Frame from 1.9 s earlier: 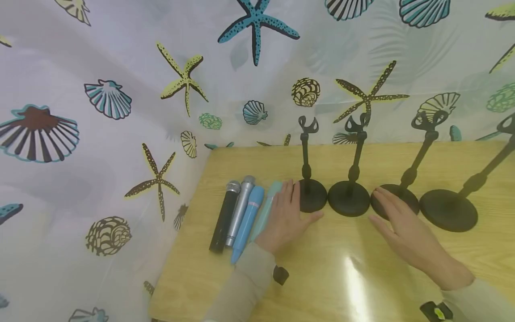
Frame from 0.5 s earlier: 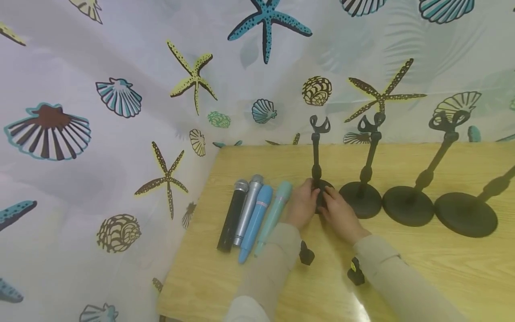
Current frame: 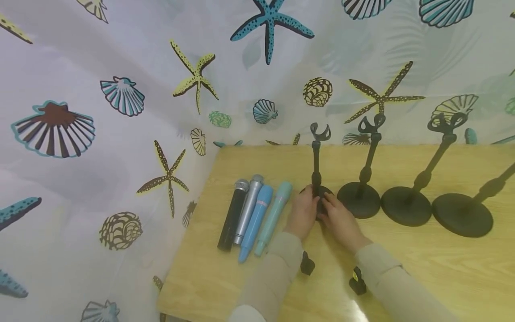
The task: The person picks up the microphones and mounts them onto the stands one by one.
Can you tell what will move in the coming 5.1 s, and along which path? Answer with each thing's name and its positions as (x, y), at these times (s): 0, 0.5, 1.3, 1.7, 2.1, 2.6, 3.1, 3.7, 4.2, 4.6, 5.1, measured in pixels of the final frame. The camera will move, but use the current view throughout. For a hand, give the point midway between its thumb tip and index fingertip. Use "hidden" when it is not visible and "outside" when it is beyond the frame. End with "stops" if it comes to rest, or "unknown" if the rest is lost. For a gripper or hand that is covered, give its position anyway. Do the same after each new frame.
black microphone stand: (316, 179) (319, 189) (323, 203) (325, 210) (328, 215) stops
mint green microphone: (274, 216) (274, 216) (274, 216) (274, 216) (274, 216) (274, 216) (280, 205) (285, 205) (287, 203) (298, 186) (308, 162)
left hand: (315, 191) (317, 202) (321, 216) (324, 222) (326, 225) (302, 209) (281, 204) (285, 206) (289, 191) (300, 171) (310, 155)
right hand: (320, 205) (322, 215) (324, 226) (326, 231) (328, 236) stops

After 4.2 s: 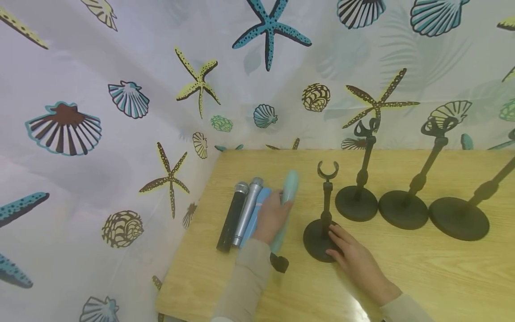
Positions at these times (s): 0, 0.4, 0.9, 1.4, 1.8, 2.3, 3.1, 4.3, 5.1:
mint green microphone: (286, 205) (296, 187) (305, 162) (319, 143) (333, 148) (330, 152) (330, 155) stops
left hand: (288, 193) (298, 173) (307, 156) (317, 145) (330, 149) (328, 159) (331, 166) (322, 170) (327, 208)

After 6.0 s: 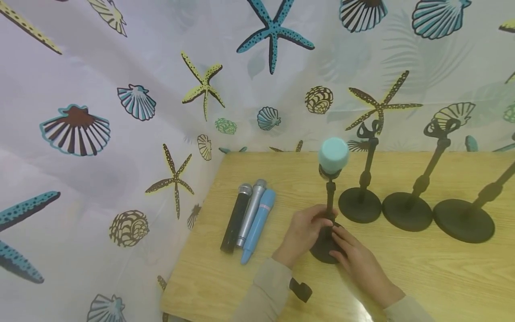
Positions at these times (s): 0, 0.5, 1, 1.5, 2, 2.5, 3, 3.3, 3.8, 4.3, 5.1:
mint green microphone: (333, 158) (332, 166) (331, 173) (331, 176) (331, 180) (332, 186) stops
left hand: (332, 214) (332, 213) (331, 213) (331, 212) (331, 212) (331, 212) (330, 213) (332, 213) (330, 213) (331, 214) (325, 229)

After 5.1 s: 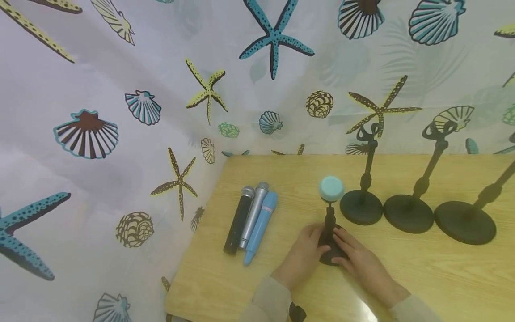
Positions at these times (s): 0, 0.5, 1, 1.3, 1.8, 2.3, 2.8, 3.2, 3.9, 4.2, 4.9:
black microphone stand: (330, 220) (330, 220) (326, 210) (325, 205) (321, 197) (317, 187) (315, 182) stops
mint green microphone: (331, 190) (331, 190) (326, 180) (325, 174) (321, 166) (316, 155) (313, 151) stops
left hand: (326, 231) (325, 243) (322, 234) (321, 229) (319, 221) (315, 212) (312, 207) (311, 207) (342, 211) (356, 209) (352, 215)
right hand: (332, 243) (332, 245) (329, 235) (328, 230) (326, 222) (321, 213) (319, 209) (321, 210) (361, 209) (363, 209) (360, 215)

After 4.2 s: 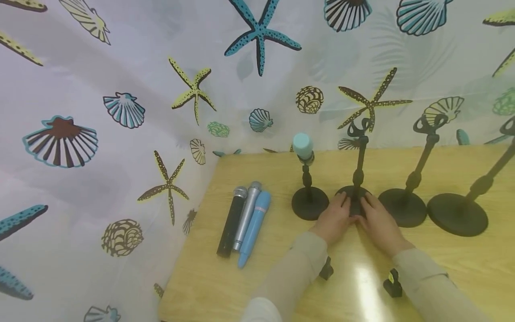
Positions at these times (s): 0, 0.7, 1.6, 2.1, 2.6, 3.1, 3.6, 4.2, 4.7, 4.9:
black microphone stand: (358, 177) (357, 183) (359, 202) (359, 213) (360, 220) stops
blue microphone: (254, 228) (254, 228) (254, 228) (254, 228) (254, 228) (254, 228) (254, 228) (260, 214) (266, 222) (268, 227)
left hand: (349, 206) (346, 211) (348, 228) (348, 239) (348, 245) (343, 241) (289, 213) (262, 215) (266, 219) (269, 219)
right hand: (356, 206) (353, 211) (357, 230) (357, 240) (356, 246) stops

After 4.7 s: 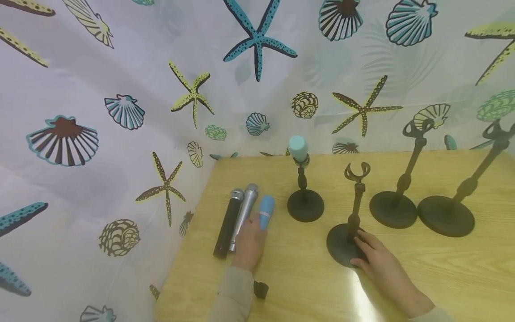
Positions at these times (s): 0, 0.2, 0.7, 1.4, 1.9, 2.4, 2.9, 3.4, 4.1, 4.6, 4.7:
blue microphone: (262, 224) (264, 229) (275, 230) (311, 206) (324, 184) (335, 157) (358, 143) (366, 155) (363, 151) (362, 158) (362, 158)
left hand: (262, 221) (265, 221) (276, 218) (309, 205) (324, 184) (334, 159) (350, 149) (359, 159) (358, 165) (355, 169) (355, 169)

